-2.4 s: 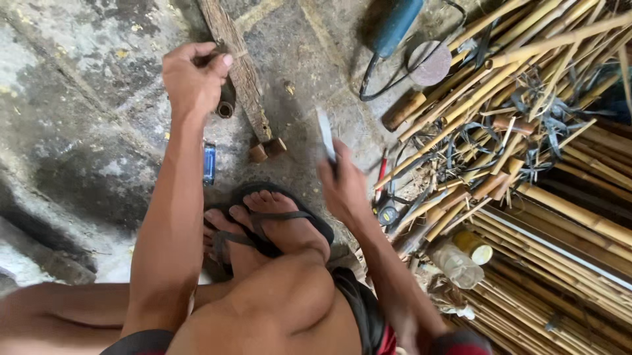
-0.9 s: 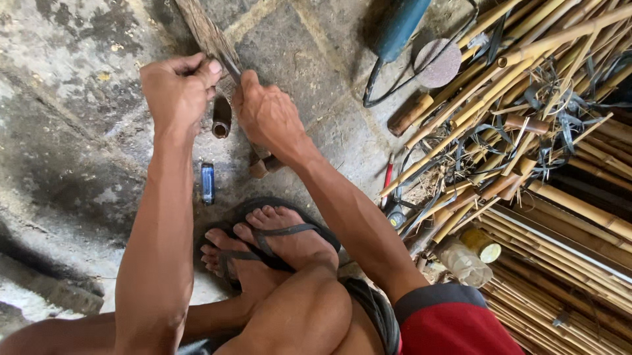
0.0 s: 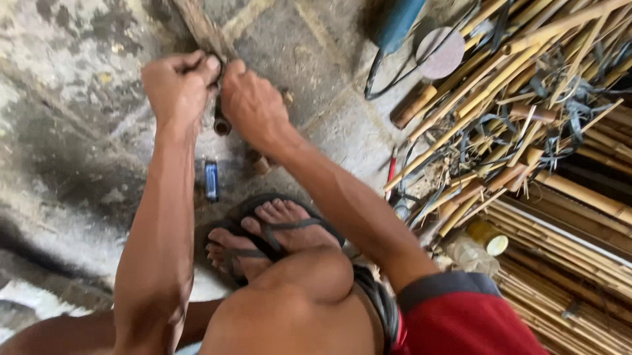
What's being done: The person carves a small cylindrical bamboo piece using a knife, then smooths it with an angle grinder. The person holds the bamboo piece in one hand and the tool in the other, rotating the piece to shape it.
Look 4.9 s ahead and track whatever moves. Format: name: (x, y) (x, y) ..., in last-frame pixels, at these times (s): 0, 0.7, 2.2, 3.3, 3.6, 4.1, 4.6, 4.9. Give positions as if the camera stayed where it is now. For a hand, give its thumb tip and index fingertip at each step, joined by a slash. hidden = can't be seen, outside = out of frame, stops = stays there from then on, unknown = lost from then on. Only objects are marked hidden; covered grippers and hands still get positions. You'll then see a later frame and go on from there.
short brown bamboo piece: (212, 65) (203, 64) (203, 68) (208, 68) (208, 68) (208, 68) (209, 64) (176, 61)
left hand: (215, 58)/(207, 55) (208, 56)/(203, 58) (222, 74)/(203, 46) (214, 67)/(204, 51) (207, 69)/(205, 52) (210, 69)/(203, 55) (213, 64)/(205, 51) (179, 64)/(171, 47)
right hand: (235, 77)/(236, 90) (228, 93)/(242, 96) (231, 93)/(243, 97) (239, 87)/(240, 92) (239, 84)/(237, 84) (237, 96)/(247, 95) (242, 84)/(239, 85) (237, 85)/(249, 95)

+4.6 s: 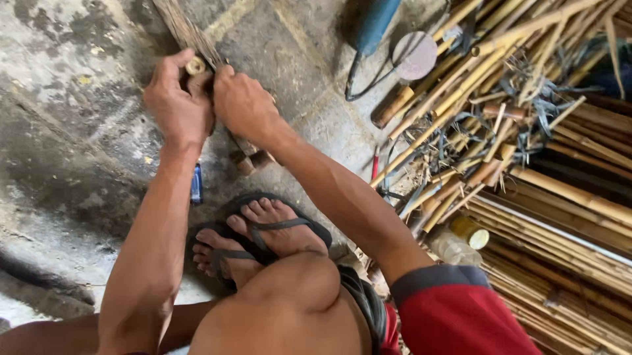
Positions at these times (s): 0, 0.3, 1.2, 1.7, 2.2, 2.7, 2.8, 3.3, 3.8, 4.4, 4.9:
knife with dark handle: (214, 65) (220, 68) (217, 72) (214, 74) (216, 69) (212, 70) (212, 66) (235, 85) (237, 104) (231, 98) (232, 87)
short brown bamboo piece: (195, 67) (163, 64) (183, 66) (186, 65) (191, 66) (188, 64) (188, 61) (119, 74) (112, 59) stops
short brown bamboo piece: (204, 124) (204, 124) (204, 124) (204, 124) (204, 124) (204, 124) (204, 124) (204, 124) (196, 103) (189, 80) (192, 79)
left hand: (199, 67)/(191, 54) (165, 68)/(157, 50) (183, 69)/(174, 55) (195, 65)/(180, 58) (195, 67)/(183, 53) (194, 61)/(180, 57) (194, 61)/(181, 57) (131, 84)/(101, 61) (205, 114)/(190, 87) (202, 81)/(185, 62) (197, 94)/(179, 71)
right hand: (228, 87)/(225, 88) (223, 87)/(235, 97) (220, 92)/(231, 96) (224, 96)/(230, 96) (226, 91)/(230, 98) (224, 88)/(229, 94) (227, 85)/(227, 90) (239, 105)/(237, 97) (241, 122)/(242, 114) (232, 114)/(246, 118) (234, 105)/(247, 110)

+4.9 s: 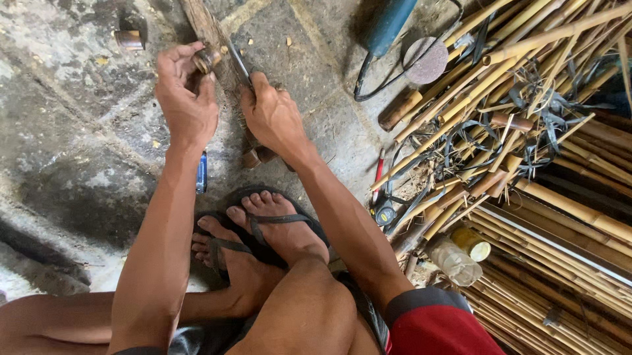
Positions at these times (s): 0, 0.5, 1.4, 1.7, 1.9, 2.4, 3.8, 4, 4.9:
knife with dark handle: (243, 72) (232, 70) (226, 63) (226, 58) (223, 58) (224, 57) (231, 61) stops
short brown bamboo piece: (204, 61) (201, 54) (202, 53) (208, 54) (203, 54) (200, 53) (206, 48) (206, 47) (202, 53)
left hand: (208, 76)/(192, 51) (202, 59)/(192, 40) (200, 59)/(199, 50) (212, 56)/(204, 52) (206, 55)/(199, 62) (204, 52)/(200, 52) (209, 54)/(204, 42) (210, 51)/(203, 46) (205, 54)/(197, 40)
right hand: (243, 90)/(256, 97) (236, 88)/(241, 94) (243, 83)/(234, 87) (241, 77)/(235, 80) (239, 76)/(239, 82) (235, 70)/(233, 87) (237, 81)/(243, 88) (238, 74)/(235, 90) (232, 80)/(243, 86)

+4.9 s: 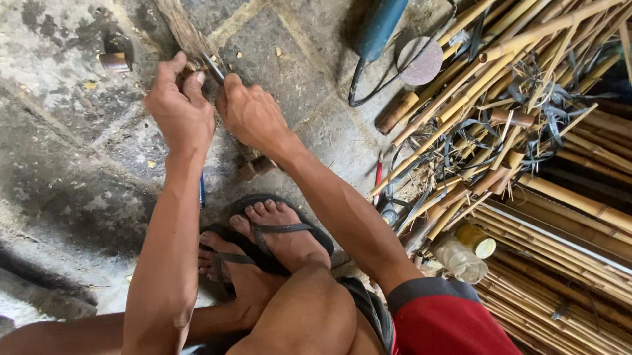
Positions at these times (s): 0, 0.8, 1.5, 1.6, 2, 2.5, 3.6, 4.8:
knife with dark handle: (218, 73) (221, 74) (219, 76) (216, 74) (213, 71) (209, 69) (214, 74) (202, 60)
left hand: (192, 71)/(183, 58) (183, 57)/(182, 49) (197, 56)/(185, 49) (195, 54)/(188, 52) (193, 56)/(185, 52) (194, 55)/(191, 52) (188, 49)/(187, 53) (188, 55)/(182, 52)
right hand: (222, 96)/(234, 101) (229, 97)/(239, 103) (222, 90)/(229, 102) (220, 94)/(231, 98) (219, 89)/(226, 100) (217, 90)/(221, 102) (221, 94)/(223, 103) (212, 74)/(212, 90)

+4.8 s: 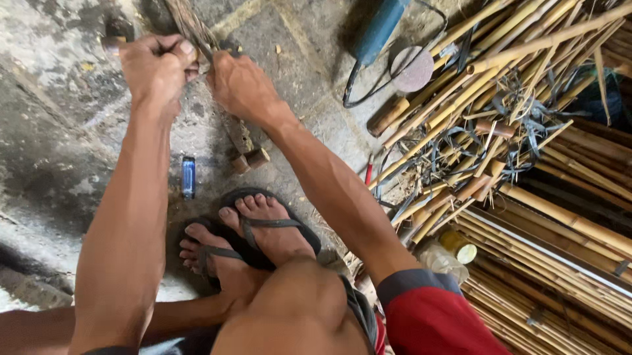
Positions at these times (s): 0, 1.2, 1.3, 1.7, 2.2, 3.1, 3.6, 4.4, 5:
knife with dark handle: (206, 52) (232, 56) (235, 57) (250, 76) (251, 76) (264, 76) (272, 71) (231, 75) (215, 71)
short brown bamboo piece: (192, 55) (150, 80) (146, 72) (79, 79) (161, 71) (111, 79) stops
short brown bamboo piece: (257, 158) (257, 158) (257, 158) (257, 158) (257, 158) (257, 158) (231, 127) (177, 62) (188, 62)
left hand: (193, 46)/(188, 44) (141, 86)/(152, 53) (132, 76)/(139, 45) (69, 71)/(77, 64) (153, 70)/(160, 52) (172, 89)/(162, 84) (265, 161)/(259, 163) (188, 70)/(170, 44) (202, 64)/(190, 51)
right hand: (215, 67)/(214, 83) (229, 70)/(240, 85) (231, 71)/(241, 84) (247, 86)/(252, 103) (250, 89)/(255, 104) (261, 89)/(269, 101) (265, 79)/(268, 88) (237, 91)/(234, 99) (220, 85)/(225, 95)

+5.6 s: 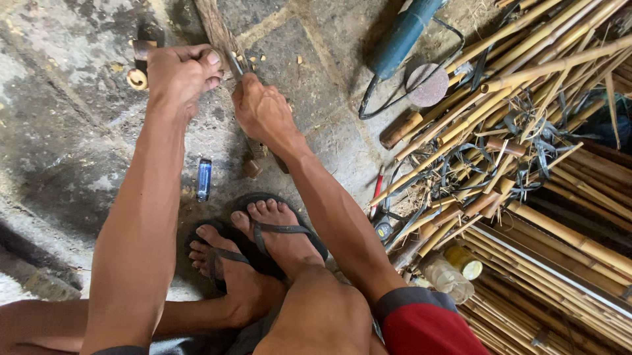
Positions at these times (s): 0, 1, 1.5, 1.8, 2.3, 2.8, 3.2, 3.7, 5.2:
knife with dark handle: (237, 70) (232, 59) (235, 65) (232, 63) (237, 58) (230, 59) (229, 49) (237, 66) (252, 66)
left hand: (223, 56)/(216, 50) (223, 48)/(224, 48) (222, 53)/(217, 46) (221, 57)/(218, 52) (221, 55)/(217, 48) (221, 52)/(217, 44) (221, 53)/(224, 56) (223, 50)/(225, 48) (202, 71)/(202, 53)
right hand: (241, 87)/(245, 95) (242, 77)/(242, 83) (234, 81)/(238, 94) (237, 83)/(235, 97) (241, 79)/(249, 86) (241, 77)/(236, 94) (238, 71)/(235, 80) (237, 87)/(236, 96) (250, 86)/(261, 95)

